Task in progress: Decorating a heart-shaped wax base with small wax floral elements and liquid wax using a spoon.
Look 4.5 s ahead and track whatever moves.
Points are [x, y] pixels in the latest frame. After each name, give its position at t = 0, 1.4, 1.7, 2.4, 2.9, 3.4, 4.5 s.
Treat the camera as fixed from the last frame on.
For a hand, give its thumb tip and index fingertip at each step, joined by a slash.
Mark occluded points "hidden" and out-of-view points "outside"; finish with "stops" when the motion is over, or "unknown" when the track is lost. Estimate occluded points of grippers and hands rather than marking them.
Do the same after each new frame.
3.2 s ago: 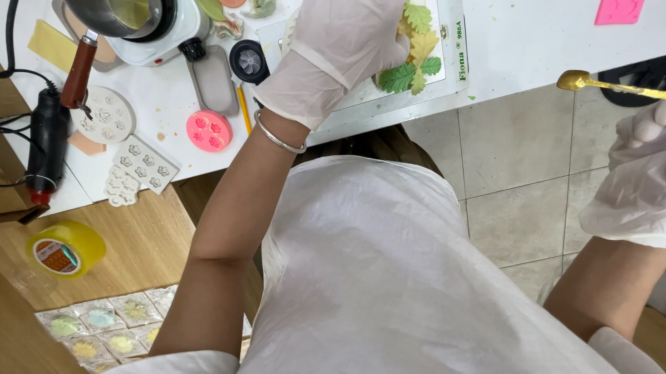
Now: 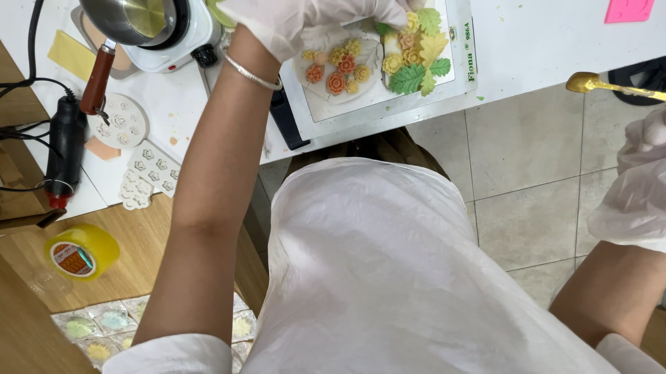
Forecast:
long gold spoon: hidden [645, 105] [646, 111] [648, 114] [663, 95] outside outside
small yellow wax flower: [410, 22] [415, 21] [418, 30] [422, 28] [426, 18] [157, 137] [182, 76]
left hand: [398, 28]/[406, 17] [411, 20]/[415, 14] [414, 28]/[419, 22] [416, 33]/[422, 21] outside/[395, 2] [161, 144]/[138, 133] [181, 87]/[162, 71]

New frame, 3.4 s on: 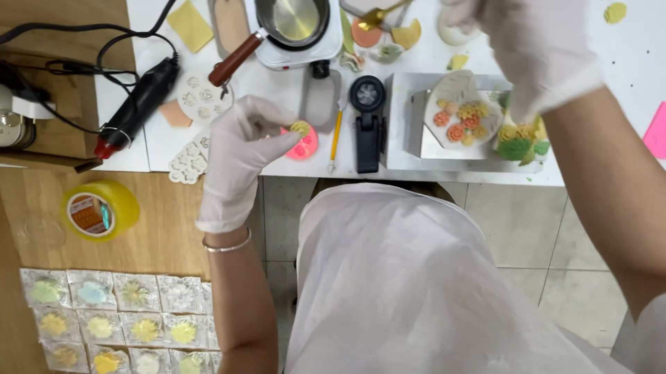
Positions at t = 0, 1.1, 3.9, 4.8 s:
long gold spoon: [408, 3] [490, 44] hidden hidden
small yellow wax flower: [300, 129] [358, 94] hidden [518, 109]
left hand: [300, 136]/[286, 120] [362, 98]/[350, 80] unknown
right hand: outside/[459, 19] outside unknown

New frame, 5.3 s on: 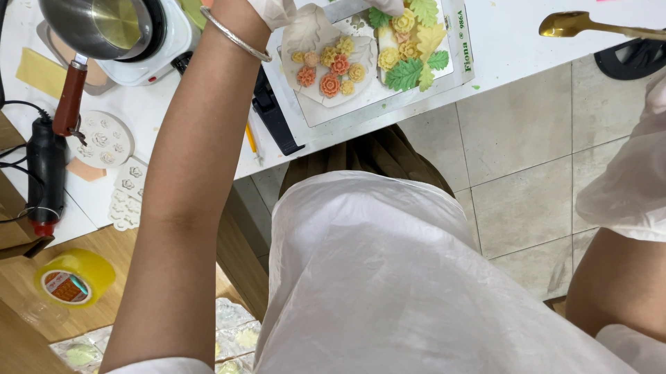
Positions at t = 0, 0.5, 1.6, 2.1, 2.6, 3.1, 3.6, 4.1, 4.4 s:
steel saucepan with wooden handle: [94, 21] [94, 21] [102, 25] [122, 30] stops
small yellow wax flower: [403, 27] [408, 26] [408, 26] [408, 26] [420, 30] [421, 32] [422, 40] stops

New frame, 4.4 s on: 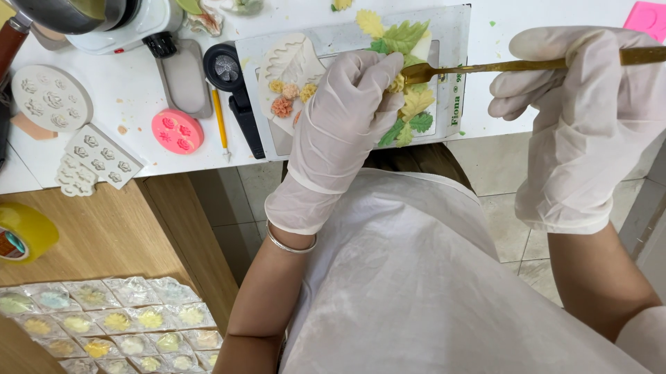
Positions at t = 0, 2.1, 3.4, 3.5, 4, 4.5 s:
long gold spoon: [531, 65] hidden hidden hidden [640, 72] [144, 13]
small yellow wax flower: [395, 83] [400, 86] [417, 83] [418, 84] [428, 59] [428, 59]
left hand: [395, 95]/[399, 57] [398, 98]/[403, 64] [410, 103]/[418, 61] [410, 104]/[420, 62] [265, 127]/[245, 90] [132, 163]/[117, 144]

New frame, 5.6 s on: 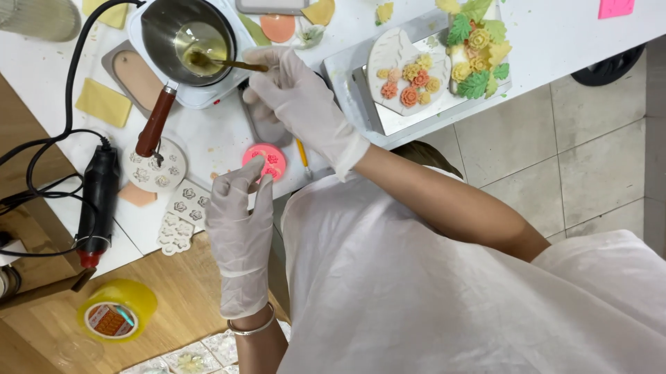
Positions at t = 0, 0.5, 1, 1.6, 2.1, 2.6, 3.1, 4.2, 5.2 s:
small orange wax flower: [419, 78] [419, 78] [440, 79] hidden hidden [495, 69] [486, 74] [484, 70] [493, 75]
left hand: [270, 181]/[259, 161] [451, 93]/[438, 65] [445, 87]/[435, 69] [444, 75]/[435, 73] [477, 63]/[478, 63] [487, 74]/[490, 67] [480, 85]/[497, 64] [480, 82]/[490, 57] [106, 180]/[62, 176]
right hand: [256, 78]/[248, 62] [597, 114]/[579, 122] [616, 104]/[599, 108] [612, 106]/[599, 112] [586, 102]/[575, 103] [568, 93]/[555, 92] [564, 93]/[553, 94] [569, 94]/[560, 95] [305, 176]/[298, 149]

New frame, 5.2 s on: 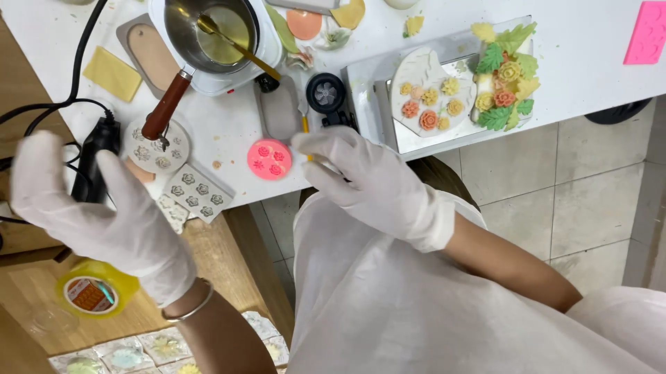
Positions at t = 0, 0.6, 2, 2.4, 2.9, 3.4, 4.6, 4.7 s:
long gold spoon: [240, 49] [240, 49] [240, 49] [240, 49] [240, 49] hidden [230, 31] [243, 28]
steel saucepan with wooden handle: [211, 29] [211, 29] [211, 29] [211, 29] [211, 29] [211, 29] [204, 56] [205, 56]
small orange wax flower: [410, 108] [432, 108] [496, 83] [496, 81] [497, 83] [488, 99] stops
left hand: [117, 153]/[75, 146] [431, 123]/[432, 100] [502, 85]/[503, 70] [501, 88]/[502, 75] [500, 83]/[505, 72] [447, 74]/[438, 35] [177, 144]/[168, 143] [177, 145]/[165, 144]
right hand: [313, 175]/[310, 148] [452, 192]/[455, 180] [520, 178]/[523, 175] [523, 177]/[525, 176] [524, 175]/[523, 173] [549, 170]/[545, 164] [218, 8]/[222, 22] [228, 4]/[230, 19]

